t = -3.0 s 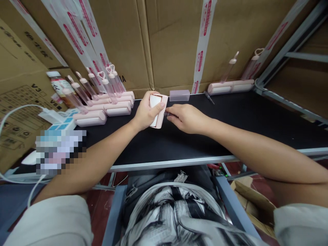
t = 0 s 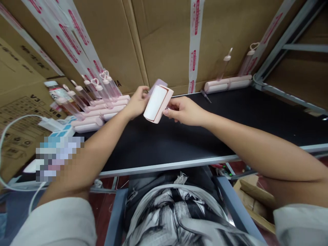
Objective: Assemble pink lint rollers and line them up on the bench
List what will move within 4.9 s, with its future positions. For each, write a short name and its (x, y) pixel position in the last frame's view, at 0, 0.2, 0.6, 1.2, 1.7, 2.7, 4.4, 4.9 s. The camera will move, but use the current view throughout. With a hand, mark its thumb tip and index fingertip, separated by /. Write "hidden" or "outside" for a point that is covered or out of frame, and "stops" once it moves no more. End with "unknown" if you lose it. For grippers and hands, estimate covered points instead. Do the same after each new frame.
pink lint roller: (161, 106) (160, 109) (162, 113) (157, 116) (159, 120) (164, 114) hidden (104, 118)
translucent purple roller cover: hidden (143, 100) (155, 111) (148, 114) (150, 115) (155, 105) hidden hidden
pink lint roller: (218, 83) (218, 83) (218, 83) (218, 83) (218, 83) (218, 83) (218, 83) (210, 80)
right hand: (161, 113)/(166, 114) (162, 116)/(165, 119) (162, 119)/(167, 122) (157, 126)/(158, 125) (154, 123)/(161, 126) (159, 112)/(160, 120) (196, 86)/(197, 83) unknown

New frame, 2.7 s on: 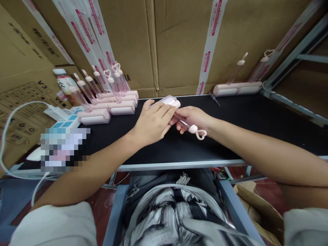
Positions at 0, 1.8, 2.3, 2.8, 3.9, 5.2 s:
pink lint roller: (174, 112) hidden (116, 110) stops
pink lint roller: (228, 85) (228, 85) (225, 81) (223, 78) (186, 122) (187, 114)
translucent purple roller cover: hidden hidden hidden hidden (157, 108) (161, 96)
white adhesive roll: hidden hidden hidden hidden (176, 122) (169, 119)
translucent purple handle tube: hidden hidden hidden hidden (189, 123) (184, 119)
right hand: (170, 109)/(171, 118) (207, 88)/(207, 84) unknown

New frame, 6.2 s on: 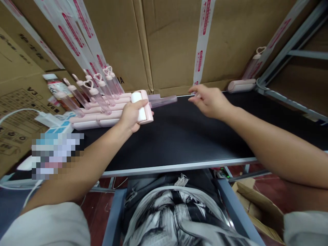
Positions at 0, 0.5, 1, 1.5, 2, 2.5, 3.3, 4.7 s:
pink lint roller: (147, 107) (150, 110) (158, 124) (166, 141) (169, 142) (171, 134) stops
pink heart-loop handle cap: (195, 95) (181, 120) (185, 122) stops
white adhesive roll: (138, 107) (143, 109) (150, 120) (161, 134) (162, 132) (151, 112) (159, 113) (175, 99)
translucent purple handle tube: (164, 102) (169, 110) (175, 135) (181, 157) (180, 161) (185, 146) (188, 140) (188, 140)
left hand: (150, 101)/(146, 102) (156, 107)/(150, 103) (165, 121)/(160, 108) (176, 134)/(169, 127) (179, 132)/(172, 128) (152, 100)/(148, 101) (160, 96)/(151, 104) (158, 112)/(151, 108)
right hand: (188, 103)/(186, 97) (176, 127)/(177, 122) (184, 128)/(176, 115) (173, 132)/(172, 121) (179, 134)/(178, 125) (176, 123)/(175, 119) (170, 124)/(163, 109) (189, 99)/(185, 93)

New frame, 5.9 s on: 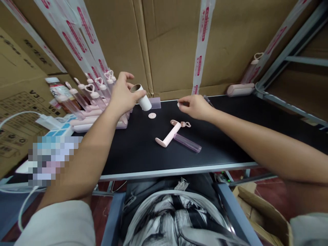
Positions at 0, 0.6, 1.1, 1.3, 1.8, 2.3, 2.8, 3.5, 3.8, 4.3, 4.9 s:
pink lint roller: (171, 135) (171, 135) (172, 135) (165, 134) (169, 129) (157, 109) (161, 129) (161, 130) (161, 130) (160, 130) (154, 126)
white adhesive roll: (141, 98) (142, 110) (140, 108) stops
pink round end plug: (179, 105) (162, 114) stops
translucent purple handle tube: (188, 143) (188, 143) (188, 142) (179, 132) (182, 129) (187, 114) (181, 107) (164, 104) (164, 104) (164, 104) (158, 104)
left hand: (145, 94)/(135, 80) (144, 106)/(139, 94) (156, 112)/(153, 111) (169, 122)/(161, 129) (177, 123)/(179, 127) (165, 107)/(163, 112) (157, 127)/(157, 129) (155, 133)/(154, 128) (154, 133)/(154, 127) (156, 133)/(156, 128) (148, 127)/(148, 128)
right hand: (179, 107)/(177, 105) (161, 115)/(161, 116) (181, 144)/(192, 140) (179, 137)/(183, 135) (177, 137)/(179, 133) (183, 122)/(187, 120) (176, 111)/(181, 108) (162, 107)/(165, 103) (161, 108)/(165, 105) (167, 104)/(169, 97) (160, 111)/(162, 110)

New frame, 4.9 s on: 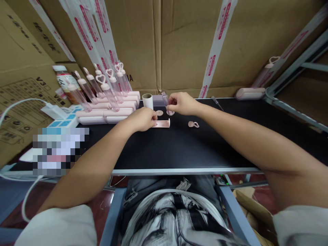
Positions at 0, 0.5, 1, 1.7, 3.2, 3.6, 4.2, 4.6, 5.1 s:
pink heart-loop handle cap: (193, 124) (193, 124) (182, 123) (174, 121) stops
translucent purple handle tube: (167, 102) (162, 114) (163, 117) stops
pink lint roller: (254, 90) (254, 90) (254, 90) (251, 90) (230, 78) (228, 83) (198, 89) (175, 108) (175, 108)
translucent purple roller cover: hidden hidden hidden hidden (207, 83) (187, 99) stops
pink heart-loop handle cap: hidden hidden hidden hidden (262, 69) (271, 61) (232, 87) (214, 108) (220, 105)
white adhesive roll: hidden hidden hidden hidden (216, 81) (217, 90) (184, 91) (162, 110) (163, 110)
left hand: (155, 124)/(154, 125) (152, 126)/(150, 124) (155, 122)/(153, 123) (159, 120)/(157, 118) (210, 85)/(204, 76) (186, 104)/(188, 95) (200, 88)/(190, 79) (181, 108)/(169, 99) (183, 104)/(173, 104)
right hand: (168, 108)/(170, 108) (162, 116)/(163, 117) (185, 128)/(185, 126) (242, 76)/(252, 74) (231, 73)/(223, 70) (221, 88)/(220, 78) (210, 106)/(207, 86) (209, 108)/(200, 110) (219, 107)/(211, 103)

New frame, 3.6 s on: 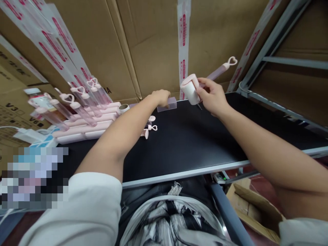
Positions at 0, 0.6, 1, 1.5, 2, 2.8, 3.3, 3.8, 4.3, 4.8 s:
pink lint roller: (196, 86) (164, 97) (139, 121) (138, 121) (128, 120) (149, 137) (156, 143) (160, 142) (163, 142) (163, 142)
pink heart-loop handle cap: (230, 63) (198, 91) (182, 113) (186, 110) (194, 104) (188, 120) stops
white adhesive roll: (191, 93) (157, 99) (132, 122) (132, 123) (125, 121) (145, 135) (153, 136) (134, 120) (143, 113) (164, 96)
left hand: (168, 109)/(169, 100) (170, 95)/(162, 87) (148, 118)/(140, 110) (147, 115)/(143, 115) (135, 109)/(131, 110) (159, 134)/(152, 123) (158, 147)/(160, 138) (143, 116)/(130, 107) (134, 94)/(127, 103) (155, 74)/(148, 88)
right hand: (194, 91)/(192, 82) (181, 111)/(176, 92) (174, 115)/(173, 116) (181, 114)/(179, 109) (196, 107)/(195, 102) (167, 130)/(166, 115) (160, 141)/(156, 135) (160, 128)/(158, 125) (158, 124)/(154, 113) (174, 96)/(173, 93)

